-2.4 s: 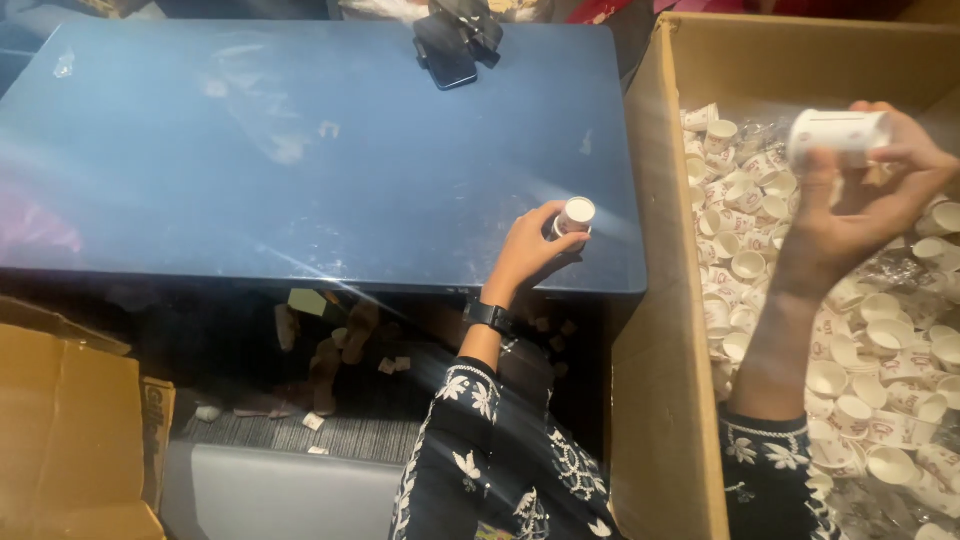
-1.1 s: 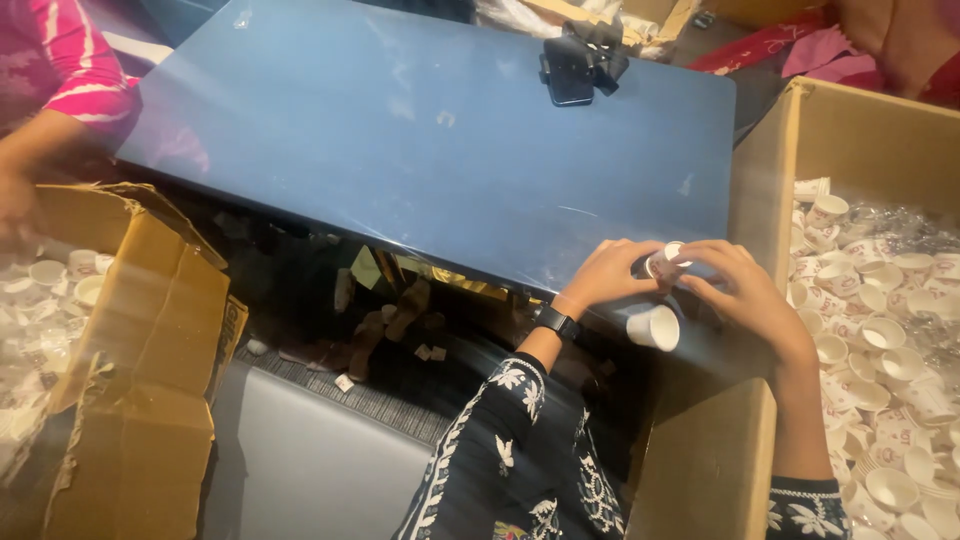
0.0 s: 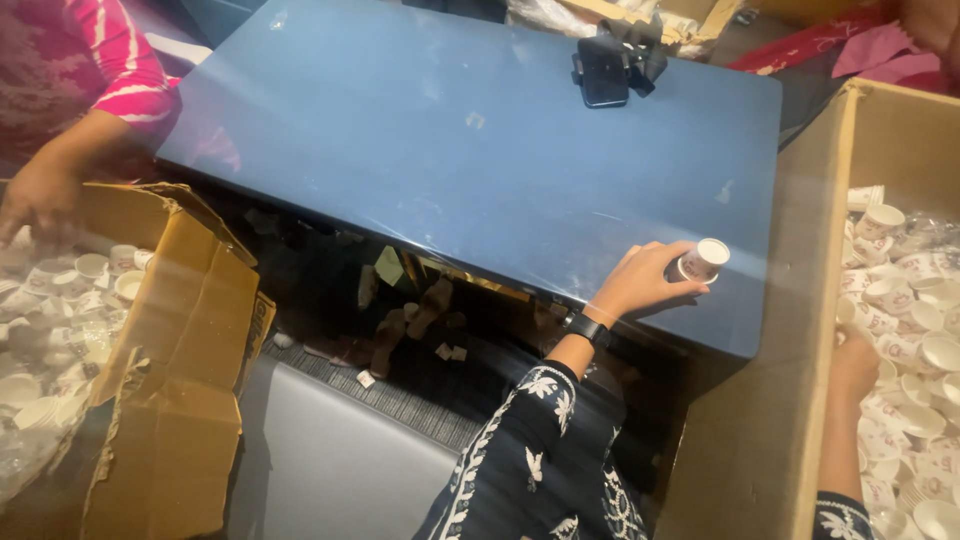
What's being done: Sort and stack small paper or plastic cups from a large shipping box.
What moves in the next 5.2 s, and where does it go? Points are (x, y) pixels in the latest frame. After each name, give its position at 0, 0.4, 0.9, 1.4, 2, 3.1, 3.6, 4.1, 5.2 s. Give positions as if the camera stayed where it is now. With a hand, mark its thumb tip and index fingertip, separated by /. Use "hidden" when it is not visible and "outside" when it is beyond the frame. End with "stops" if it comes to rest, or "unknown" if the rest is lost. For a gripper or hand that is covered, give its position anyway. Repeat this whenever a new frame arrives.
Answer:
stack of upside-down paper cups: (701, 262) (709, 283) (706, 276) (708, 273) (704, 272) (704, 270) (702, 272) (697, 284) (702, 269)
white printed paper cup: hidden hidden hidden hidden hidden hidden (922, 243) (691, 228) (691, 228)
left hand: (705, 292)/(700, 250) (707, 312)/(717, 269) (705, 305)/(714, 259) (705, 301)/(712, 256) (703, 299)/(709, 253) (704, 299)/(709, 252) (700, 300)/(707, 253) (692, 309)/(703, 263) (704, 300)/(705, 251)
right hand: (835, 335)/(843, 327) (806, 263)/(811, 233) (798, 264)/(798, 220) (799, 335)/(794, 335) (871, 254)/(894, 228) (801, 377)/(829, 365) (875, 245)/(922, 207) (716, 274)/(719, 269) (788, 372)/(794, 375)

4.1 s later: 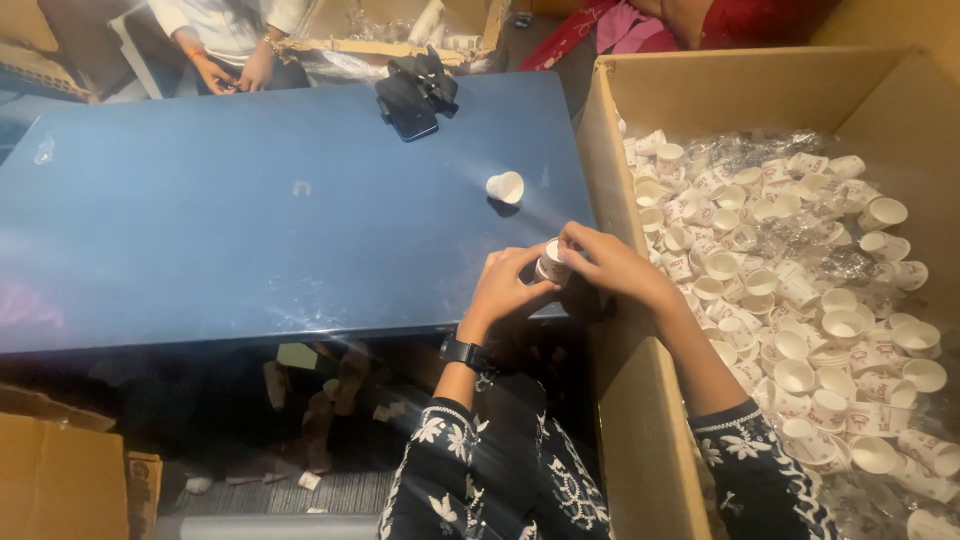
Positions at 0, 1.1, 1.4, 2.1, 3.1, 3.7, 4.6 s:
stack of upside-down paper cups: (552, 266) (550, 252) (551, 251) (551, 249) (543, 250) stops
white printed paper cup: hidden hidden hidden (678, 222) (577, 242) stops
left hand: (558, 289)/(552, 246) (561, 278)/(548, 235) (561, 278)/(549, 234) (562, 274)/(549, 232) (553, 273)/(543, 233) stops
right hand: (560, 252)/(563, 247) (667, 305)/(673, 304) (663, 320)/(670, 333) (674, 232)/(696, 208) (630, 256)/(626, 256) (631, 271)/(625, 270) (628, 259)/(642, 252)

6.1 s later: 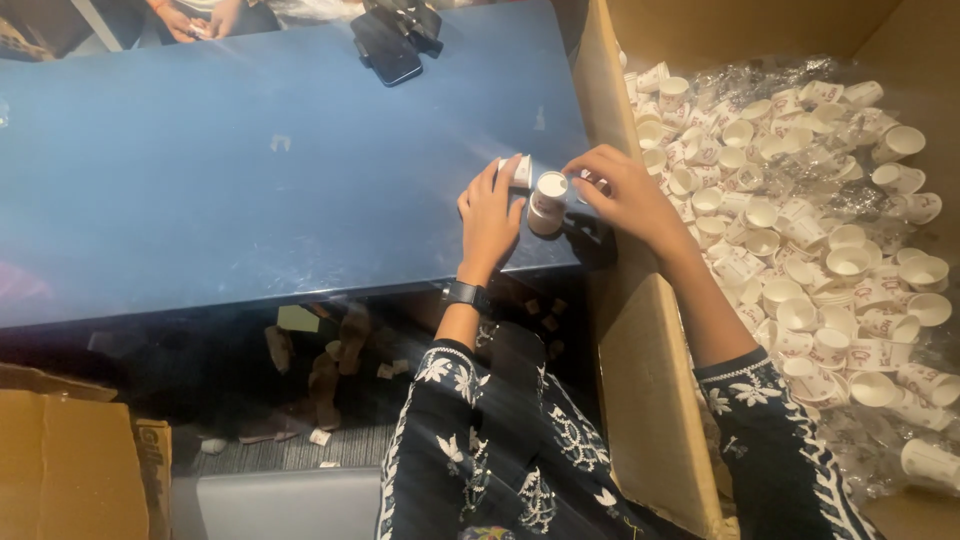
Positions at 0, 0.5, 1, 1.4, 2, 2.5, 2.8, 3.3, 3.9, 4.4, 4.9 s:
stack of upside-down paper cups: (547, 204) (547, 204) (547, 204) (547, 204) (548, 203) (548, 195) (549, 195) (560, 201) (553, 205) (530, 184) (535, 183)
white printed paper cup: (516, 171) (509, 178) (474, 162) (497, 152) (558, 185) hidden hidden hidden hidden hidden hidden
white printed paper cup: (590, 181) (589, 181) (589, 188) (581, 193) (577, 213) (592, 228) (586, 228) (611, 138) (558, 187) hidden hidden
left hand: (523, 203)/(515, 156) (518, 194)/(496, 167) (463, 165)/(455, 157) (489, 155)/(482, 144) (573, 205)/(549, 161) (572, 203)/(551, 175) (573, 201)/(549, 179) (583, 213)/(563, 188) (567, 215)/(553, 176) (548, 194)/(524, 162) (557, 192)/(532, 162)
right hand: (578, 182)/(569, 171) (579, 196)/(573, 175) (594, 199)/(581, 176) (585, 203)/(577, 182) (583, 198)/(582, 194) (573, 212)/(584, 198) (585, 248)/(584, 215) (595, 164)/(600, 131) (558, 204)/(564, 176) (669, 145)/(672, 137) (654, 251)/(655, 239)

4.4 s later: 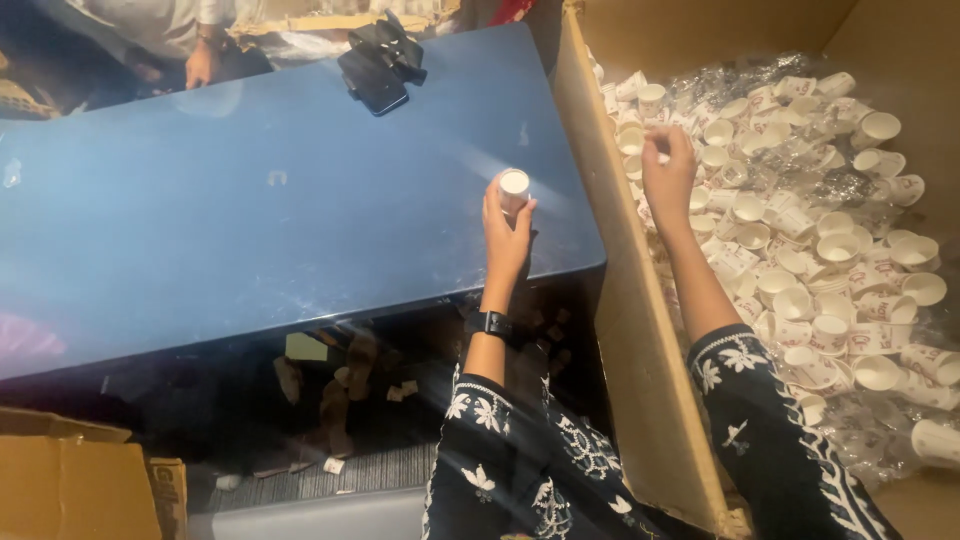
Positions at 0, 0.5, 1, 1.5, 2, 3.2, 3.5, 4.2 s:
stack of upside-down paper cups: (513, 193) (518, 192) (545, 200) (541, 205) (539, 200) (543, 194) (542, 188) (537, 196)
white printed paper cup: hidden hidden (567, 161) (544, 194) hidden hidden hidden hidden
left hand: (532, 201)/(505, 172) (540, 198)/(513, 172) (559, 221)/(546, 182) (563, 217)/(544, 188) (561, 216)/(542, 188) (567, 214)/(540, 180) (567, 209)/(538, 175) (559, 213)/(532, 177)
right hand: (647, 142)/(650, 135) (647, 246)/(647, 235) (576, 172)/(567, 136) (638, 149)/(620, 118) (644, 253)/(649, 249) (660, 188)/(667, 164) (643, 257)/(643, 242) (641, 241)/(650, 230)

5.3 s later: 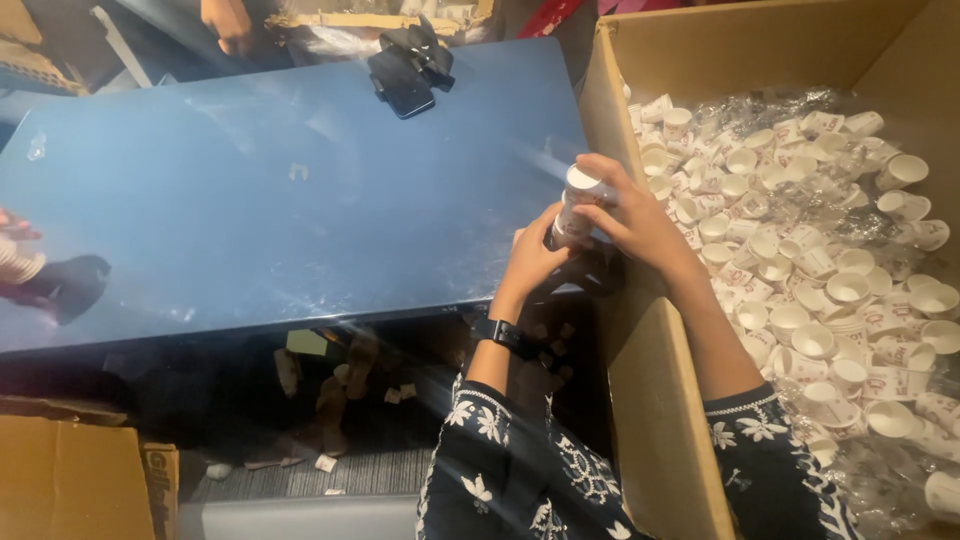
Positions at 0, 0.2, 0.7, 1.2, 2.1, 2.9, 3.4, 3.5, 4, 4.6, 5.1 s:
stack of upside-down paper cups: (570, 224) (570, 224) (558, 211) (558, 207) (556, 224) (555, 211) (558, 209) (559, 209) (561, 211) (567, 210) (564, 218)
white printed paper cup: (583, 186) (569, 198) (563, 201) hidden hidden hidden hidden hidden hidden hidden hidden
white printed paper cup: hidden hidden hidden hidden hidden hidden hidden hidden (670, 198) (665, 149) (572, 199)
right hand: (584, 209)/(584, 159) (572, 218)/(567, 174) (684, 173)/(685, 153) (744, 256)/(741, 248) (553, 230)/(554, 192) (737, 246)/(746, 216) (761, 248)/(791, 236) (750, 239)/(778, 229) (654, 194)/(678, 190) (675, 141)/(695, 135) (568, 214)/(576, 190)

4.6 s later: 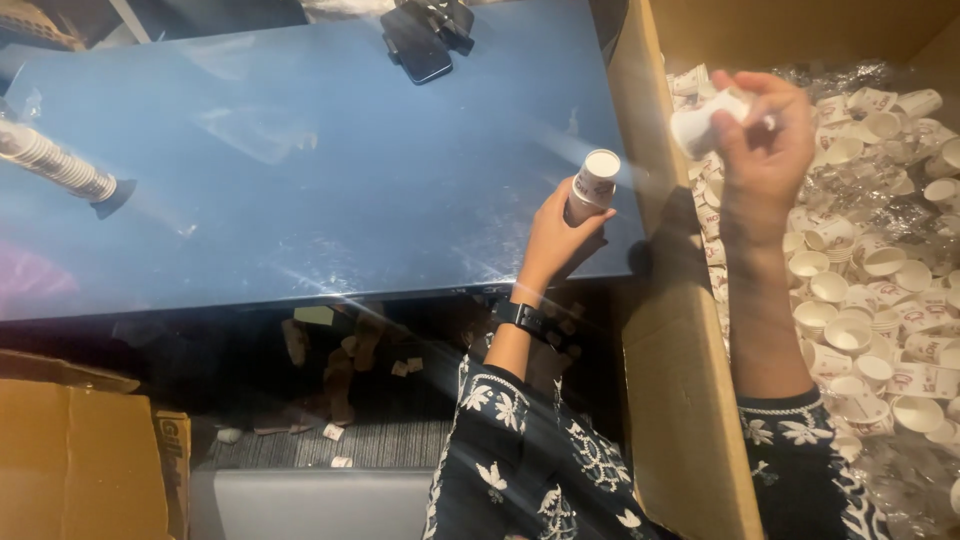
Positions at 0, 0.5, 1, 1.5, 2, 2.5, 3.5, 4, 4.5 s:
white printed paper cup: (708, 123) (600, 176) (594, 172) (593, 171) hidden hidden hidden hidden hidden
white printed paper cup: hidden hidden hidden (754, 190) (624, 164) (605, 176) (600, 170) (606, 170) (609, 169)
right hand: (720, 115)/(743, 109) (596, 192)/(605, 166) (684, 262)/(695, 236) (729, 185)/(751, 179) (628, 163)/(647, 124) (723, 111)/(717, 90) (658, 270)/(658, 270) (678, 248)/(678, 246) (685, 231)/(687, 224)

